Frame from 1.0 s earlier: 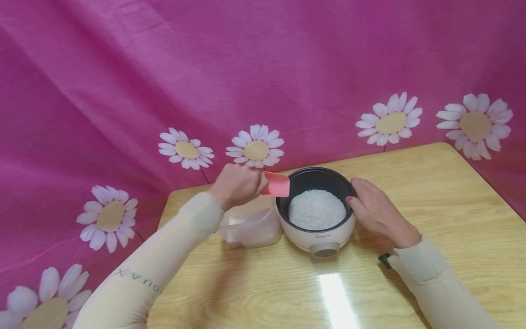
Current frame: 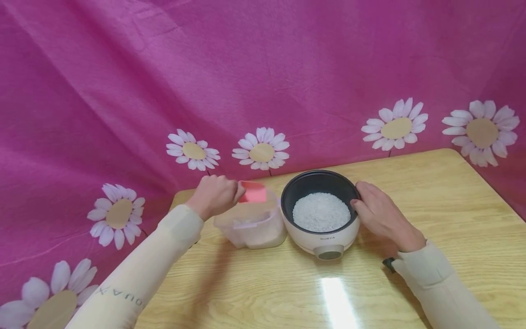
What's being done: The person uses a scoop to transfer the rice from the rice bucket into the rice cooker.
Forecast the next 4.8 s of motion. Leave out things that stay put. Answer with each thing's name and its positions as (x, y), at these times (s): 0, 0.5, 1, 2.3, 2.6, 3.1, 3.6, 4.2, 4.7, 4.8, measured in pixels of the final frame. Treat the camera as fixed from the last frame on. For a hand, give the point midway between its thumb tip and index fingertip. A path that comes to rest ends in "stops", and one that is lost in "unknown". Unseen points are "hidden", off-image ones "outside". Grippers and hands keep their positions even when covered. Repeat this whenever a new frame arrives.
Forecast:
pink plastic scoop: (251, 192) (246, 199) (245, 207) (251, 215) (251, 218) (251, 219) (251, 222) (250, 226) (253, 222) (255, 221)
left hand: (239, 190) (234, 197) (235, 204) (246, 211) (247, 212) (246, 213) (246, 217) (251, 222) stops

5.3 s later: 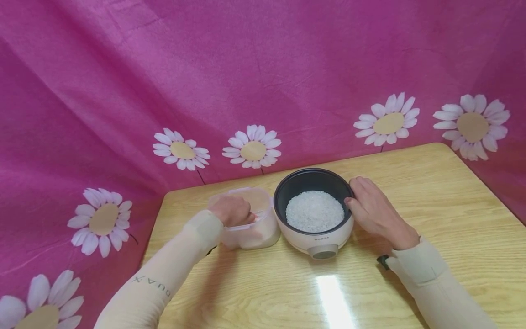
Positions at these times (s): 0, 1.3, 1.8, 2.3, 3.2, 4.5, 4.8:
pink plastic scoop: (252, 220) (256, 224) (257, 224) (259, 219) (257, 214) (250, 207) (247, 205)
left hand: (250, 216) (253, 215) (254, 215) (255, 214) (252, 211) (239, 205) (238, 203)

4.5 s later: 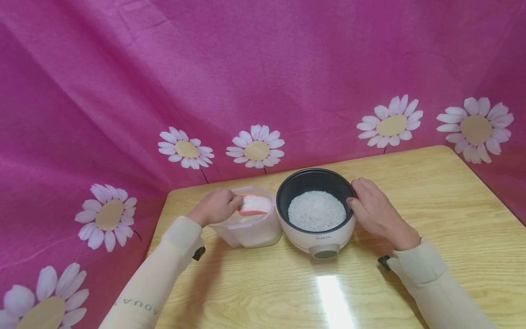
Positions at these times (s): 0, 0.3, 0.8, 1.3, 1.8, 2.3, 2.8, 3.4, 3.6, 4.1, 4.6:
pink plastic scoop: (252, 206) (250, 203) (246, 199) (248, 194) (257, 188) (270, 186) (279, 186) (287, 187) (288, 187) (287, 185) (292, 185)
left hand: (242, 204) (240, 202) (236, 200) (240, 194) (248, 188) (257, 186) (265, 185) (273, 187) (274, 186) (273, 182) (277, 179)

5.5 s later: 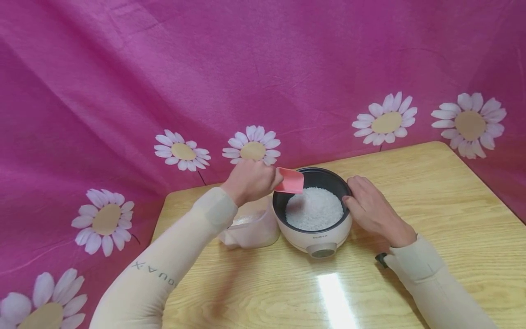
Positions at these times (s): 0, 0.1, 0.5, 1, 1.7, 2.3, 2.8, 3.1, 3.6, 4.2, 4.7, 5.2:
pink plastic scoop: (288, 181) (287, 180) (280, 180) (256, 178) (239, 194) (241, 209) (240, 212) (241, 215) (242, 217) (243, 220) stops
left hand: (274, 177) (272, 176) (263, 177) (240, 178) (226, 191) (232, 206) (233, 209) (236, 211) (237, 211) (239, 215) (240, 218) (240, 221)

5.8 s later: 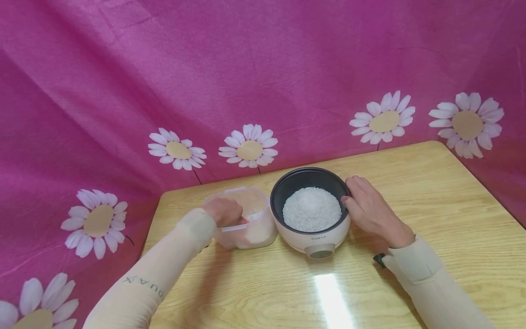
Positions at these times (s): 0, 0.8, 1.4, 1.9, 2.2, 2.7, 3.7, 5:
pink plastic scoop: (244, 222) (250, 219) (253, 219) (254, 218) (254, 218) (254, 217) (252, 209) (243, 203)
left hand: (241, 219) (249, 219) (251, 220) (251, 220) (250, 219) (249, 217) (242, 209) (235, 202)

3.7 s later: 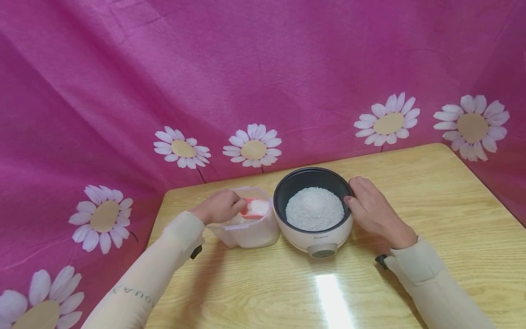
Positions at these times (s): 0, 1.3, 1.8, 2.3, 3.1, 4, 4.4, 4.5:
pink plastic scoop: (255, 208) (247, 202) (247, 196) (261, 191) (275, 195) (282, 192) (287, 193) (289, 192)
left hand: (245, 207) (239, 201) (237, 197) (246, 192) (261, 193) (266, 185) (271, 184) (272, 183)

